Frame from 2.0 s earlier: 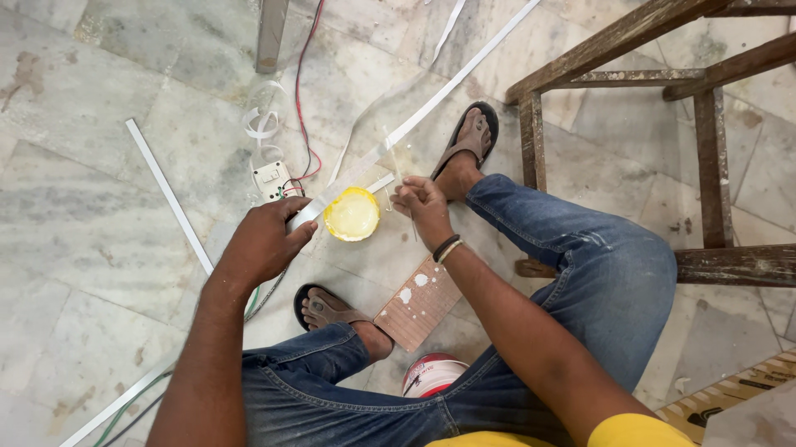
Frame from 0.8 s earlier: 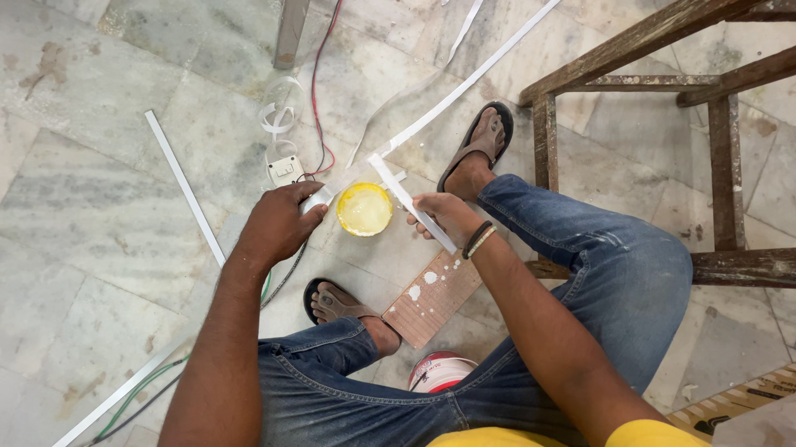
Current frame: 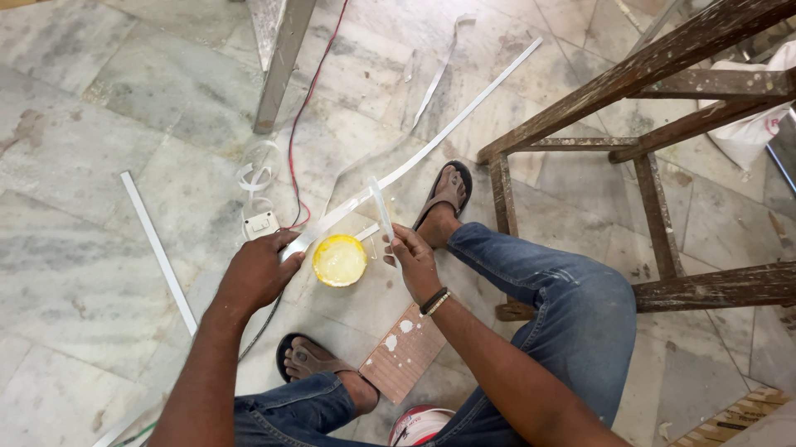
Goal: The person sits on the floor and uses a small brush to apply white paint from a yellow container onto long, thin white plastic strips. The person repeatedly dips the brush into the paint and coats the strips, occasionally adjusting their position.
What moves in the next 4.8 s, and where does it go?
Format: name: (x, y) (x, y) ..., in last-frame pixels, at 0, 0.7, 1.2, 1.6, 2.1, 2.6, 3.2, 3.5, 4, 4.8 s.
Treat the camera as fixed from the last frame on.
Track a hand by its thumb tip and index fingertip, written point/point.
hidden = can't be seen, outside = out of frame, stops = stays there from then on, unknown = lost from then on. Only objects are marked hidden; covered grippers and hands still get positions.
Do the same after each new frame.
small flat brush-like applicator stick: (386, 221) (375, 244) (394, 219) (393, 215) (366, 208) (393, 214) (364, 228) (380, 214) (367, 228) (368, 221)
left hand: (301, 256)/(295, 236) (307, 252)/(301, 232) (306, 252)/(300, 234) (311, 253)/(306, 235) (316, 254)/(309, 236) stops
right hand: (394, 242)/(390, 227) (372, 254)/(374, 240) (399, 233)/(396, 225) (396, 216)/(393, 211) (372, 227)/(370, 217) (396, 224)/(393, 216) (374, 227)/(366, 221) (384, 213)/(379, 209) (364, 230)/(365, 220) (376, 227)/(370, 221)

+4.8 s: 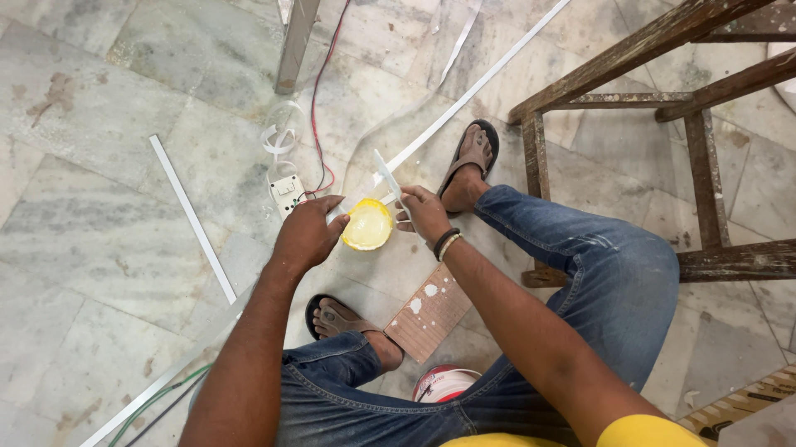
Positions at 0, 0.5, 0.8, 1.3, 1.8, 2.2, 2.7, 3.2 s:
long white plastic strip: (341, 209) (342, 204) (341, 205) (340, 207) (341, 215) (352, 213) (329, 207) (296, 216)
small flat brush-like applicator stick: (396, 190) (372, 216) (396, 198) (370, 209) (364, 228) (374, 207) (417, 148) (409, 214)
left hand: (347, 218)/(339, 201) (346, 216)/(337, 199) (346, 216)/(335, 198) (344, 212)/(332, 192) (324, 170)/(334, 193) (340, 176)/(343, 203) (329, 242)/(318, 230) (311, 223)/(291, 206)
right hand: (404, 196)/(398, 191) (377, 241)/(378, 230) (403, 223)/(400, 211) (368, 224)/(372, 207) (372, 243)/(369, 220) (383, 216)/(381, 194) (422, 161)/(422, 138) (429, 220)/(422, 210)

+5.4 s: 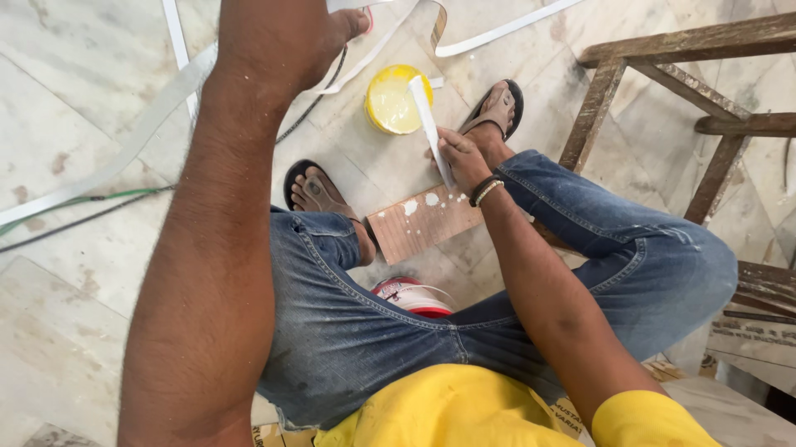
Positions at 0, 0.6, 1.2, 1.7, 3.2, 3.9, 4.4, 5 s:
long white plastic strip: (336, 5) (344, 30) (355, 67) (368, 66) (371, 72) (361, 67) (362, 70) (368, 70)
small flat brush-like applicator stick: (432, 132) (448, 137) (425, 121) (413, 102) (394, 139) (421, 136) (429, 93) (427, 95)
left hand: (370, 26)/(323, 2) (347, 59)/(333, 19) (341, 98)/(328, 68) (353, 96)/(343, 71) (360, 99)/(348, 71) (345, 93)/(334, 68) (353, 97)/(343, 71) (360, 95)/(351, 67)
right hand: (440, 142)/(428, 133) (463, 136)/(432, 138) (434, 119)/(421, 108) (415, 124)/(414, 113) (406, 131)/(385, 139) (437, 124)/(417, 127) (433, 120)/(437, 95) (434, 107)/(426, 102)

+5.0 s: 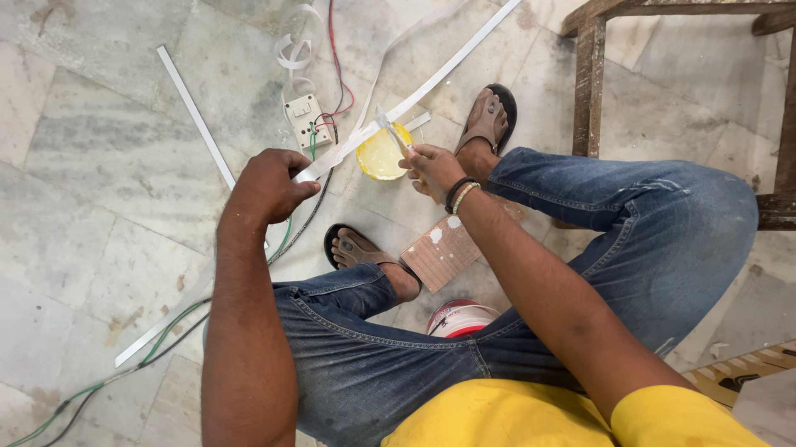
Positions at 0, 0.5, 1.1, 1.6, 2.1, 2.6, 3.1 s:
long white plastic strip: (318, 166) (320, 165) (326, 164) (330, 154) (332, 148) stops
small flat brush-like applicator stick: (402, 147) (385, 164) (403, 150) (360, 134) (411, 144) (406, 126) (358, 137)
left hand: (318, 189)/(307, 169) (321, 188)/(308, 167) (325, 185)/(312, 164) (329, 176)/(317, 154) (334, 172)/(318, 151) (338, 170)/(324, 150) (341, 167)/(323, 146)
right hand: (411, 154)/(405, 151) (373, 168)/(374, 159) (407, 155)/(402, 152) (368, 165)/(370, 150) (407, 157)/(406, 146) (414, 139)/(410, 137) (365, 170)/(369, 153)

